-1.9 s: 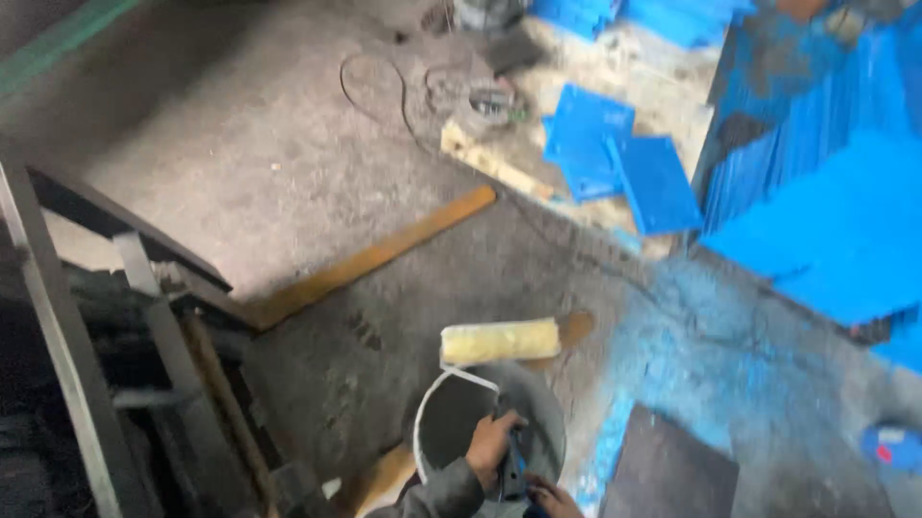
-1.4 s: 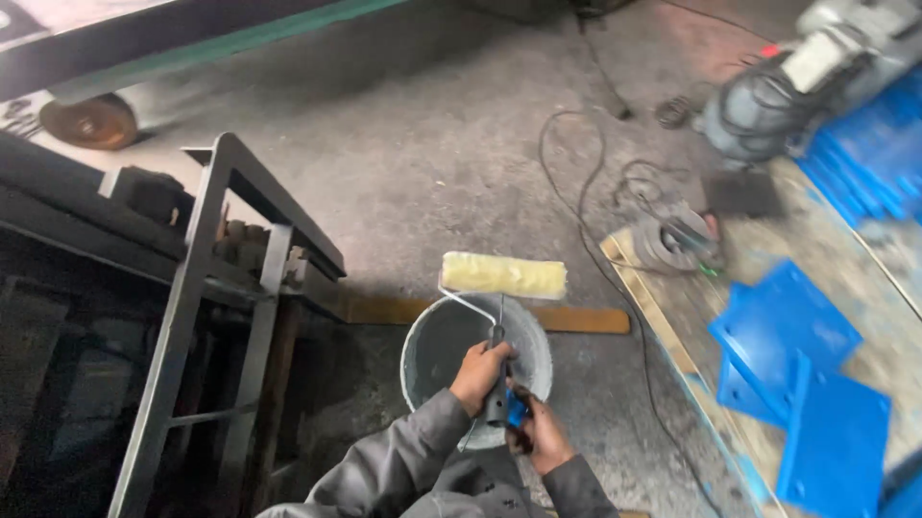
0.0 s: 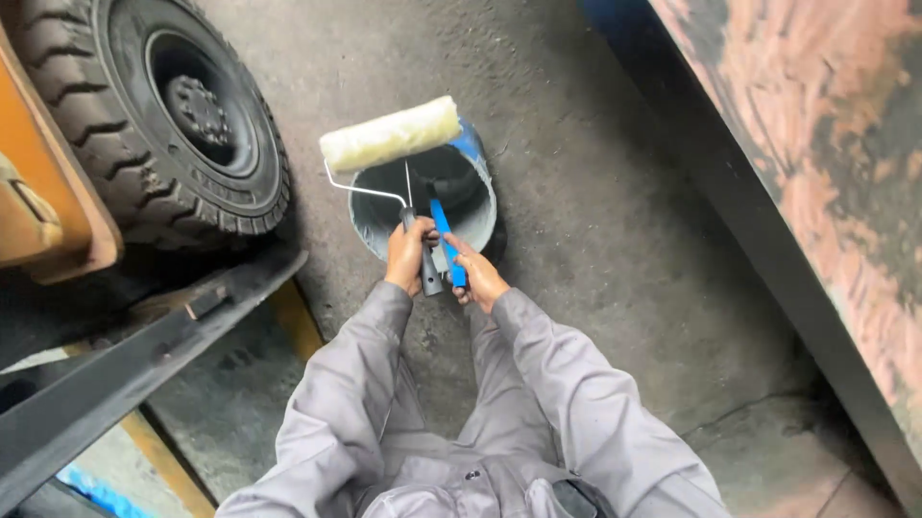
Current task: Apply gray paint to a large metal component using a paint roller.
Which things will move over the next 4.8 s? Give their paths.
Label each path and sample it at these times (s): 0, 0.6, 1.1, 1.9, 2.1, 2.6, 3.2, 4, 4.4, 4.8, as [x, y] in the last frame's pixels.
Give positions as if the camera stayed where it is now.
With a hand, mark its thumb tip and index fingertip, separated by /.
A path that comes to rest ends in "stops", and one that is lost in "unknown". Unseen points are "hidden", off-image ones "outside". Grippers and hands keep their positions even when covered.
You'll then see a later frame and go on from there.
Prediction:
paint roller: [390, 137] [254, 159] [293, 225] [249, 236] [253, 246] [259, 243] outside outside outside outside
paint bucket: [424, 194] [410, 150] stops
blue stirring stick: [447, 240] [417, 181] [418, 204] [415, 206] [412, 206] [406, 213] [413, 200] stops
left hand: [426, 220]/[431, 223] [328, 218]/[322, 209] [355, 284]/[352, 270] [354, 277]/[342, 264] [359, 285]/[350, 272] [371, 285]/[358, 270] [560, 219]/[522, 136] outside unknown
right hand: [459, 255]/[445, 236] [403, 186]/[394, 170] [404, 220]/[401, 211] [393, 222]/[396, 213] [393, 225]/[395, 214] [390, 222]/[402, 204] [561, 296]/[543, 245] outside outside outside

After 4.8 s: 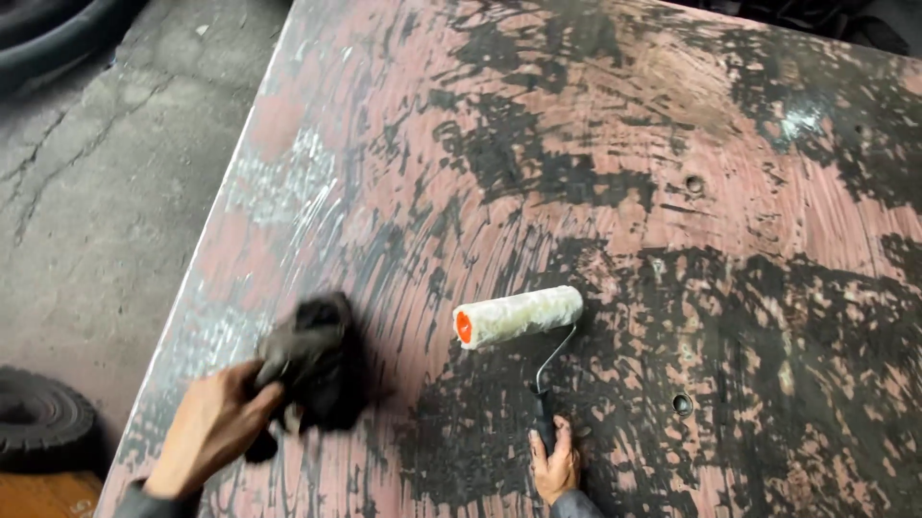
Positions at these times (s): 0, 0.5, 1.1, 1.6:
paint roller: [519, 317] [589, 332] [679, 357] outside
dark rag: [310, 367] outside hidden hidden
left hand: [280, 362]/[267, 357] [450, 107]/[451, 102] outside outside
right hand: [536, 432]/[555, 417] [585, 430]/[596, 419] outside/[695, 513] outside

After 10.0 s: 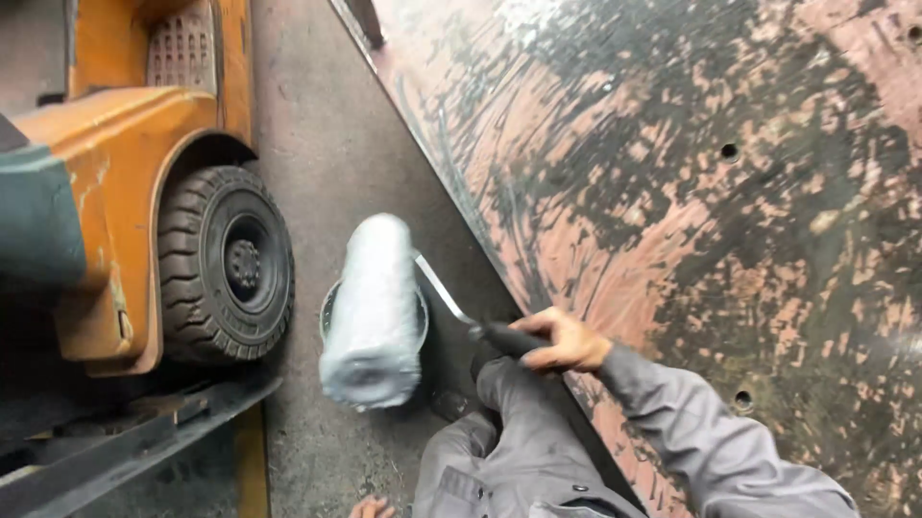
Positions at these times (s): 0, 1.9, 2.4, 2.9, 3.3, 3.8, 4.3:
paint roller: [375, 309] outside outside outside outside outside outside
right hand: [531, 361]/[510, 344] outside outside [771, 16]/[784, 13] outside outside outside

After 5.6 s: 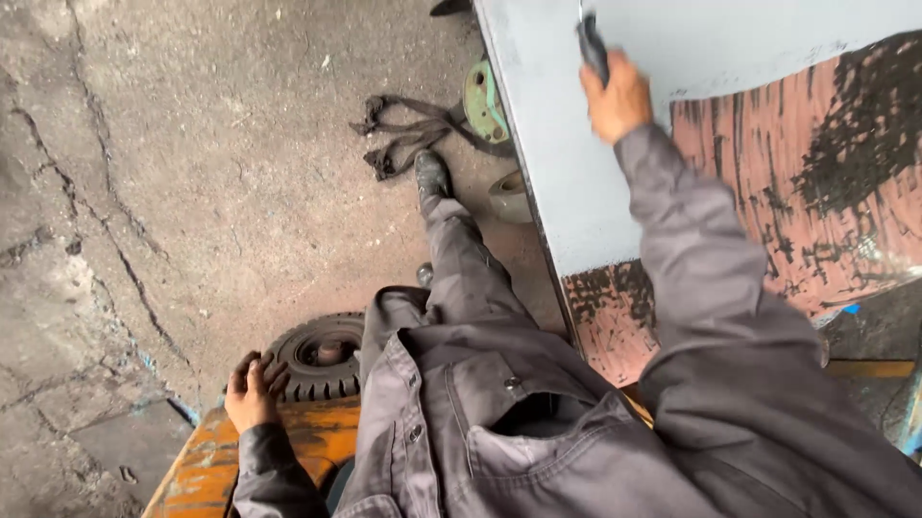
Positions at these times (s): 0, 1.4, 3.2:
paint roller: [589, 37] outside hidden
left hand: [256, 363]/[256, 352] [202, 218]/[205, 210] [237, 246]/[238, 238]
right hand: [585, 82]/[592, 77] [621, 121]/[652, 71] outside

